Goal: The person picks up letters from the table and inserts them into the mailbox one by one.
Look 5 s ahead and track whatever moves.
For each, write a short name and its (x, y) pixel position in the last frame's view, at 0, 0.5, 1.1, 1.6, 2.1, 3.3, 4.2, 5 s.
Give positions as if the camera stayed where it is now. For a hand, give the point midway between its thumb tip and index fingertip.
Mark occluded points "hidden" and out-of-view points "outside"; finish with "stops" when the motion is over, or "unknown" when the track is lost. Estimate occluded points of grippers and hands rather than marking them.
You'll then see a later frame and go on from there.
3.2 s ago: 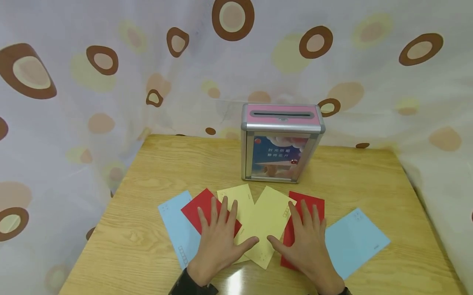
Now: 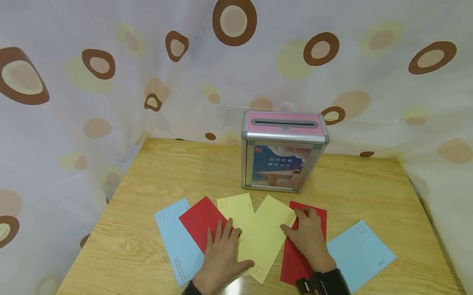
yellow envelope: (266, 236) (267, 237) (266, 237) (268, 236) (270, 233) (275, 222) (277, 216) (276, 221)
left hand: (252, 243) (252, 238) (252, 240) (251, 240) (253, 238) (261, 233) (262, 225) (259, 207)
right hand: (292, 215) (292, 214) (293, 214) (299, 205) (298, 205) (295, 208) stops

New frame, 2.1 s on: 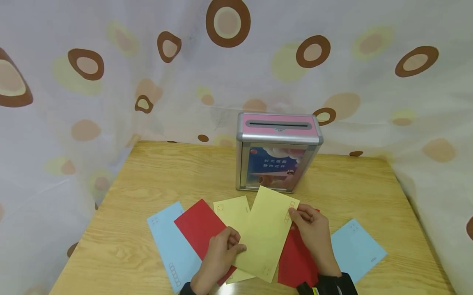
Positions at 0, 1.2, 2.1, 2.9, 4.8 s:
yellow envelope: (266, 234) (271, 223) (274, 217) (273, 222) (289, 178)
left hand: (249, 240) (257, 235) (258, 226) (256, 209) (262, 184)
right hand: (293, 205) (290, 209) (292, 208) (290, 210) (306, 178)

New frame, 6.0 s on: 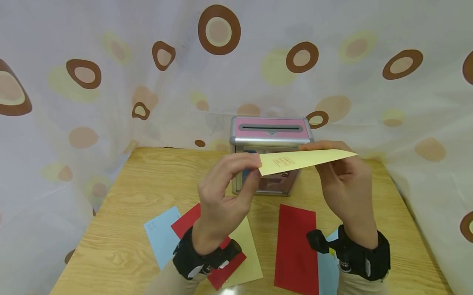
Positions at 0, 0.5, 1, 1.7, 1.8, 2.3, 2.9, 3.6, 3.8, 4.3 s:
yellow envelope: (294, 161) (290, 146) (291, 134) (293, 132) (292, 132) (288, 132) (287, 132) (284, 130) (283, 130) (280, 131)
left hand: (264, 167) (259, 155) (264, 144) (266, 138) (266, 138) (265, 141) (265, 143) (262, 141) stops
right hand: (312, 151) (310, 136) (311, 125) (307, 125) (306, 126) (303, 126) (316, 129) (332, 134) (331, 134) (326, 135)

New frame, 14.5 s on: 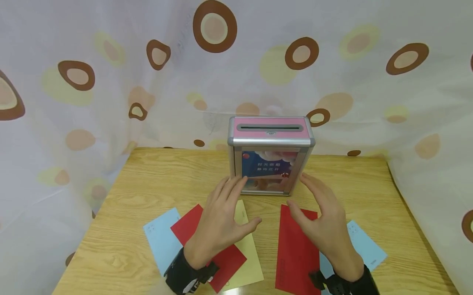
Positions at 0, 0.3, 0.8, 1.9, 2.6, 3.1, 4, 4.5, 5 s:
red envelope: (299, 247) (299, 247) (299, 247) (298, 249) (296, 250) (287, 249) (280, 236) (280, 216) (276, 194)
left hand: (259, 196) (253, 209) (248, 223) (261, 241) (258, 240) (262, 234) (266, 246) (261, 226) (258, 204)
right hand: (298, 189) (301, 204) (312, 213) (311, 212) (312, 216) (306, 212) (302, 201) (298, 197) (293, 186)

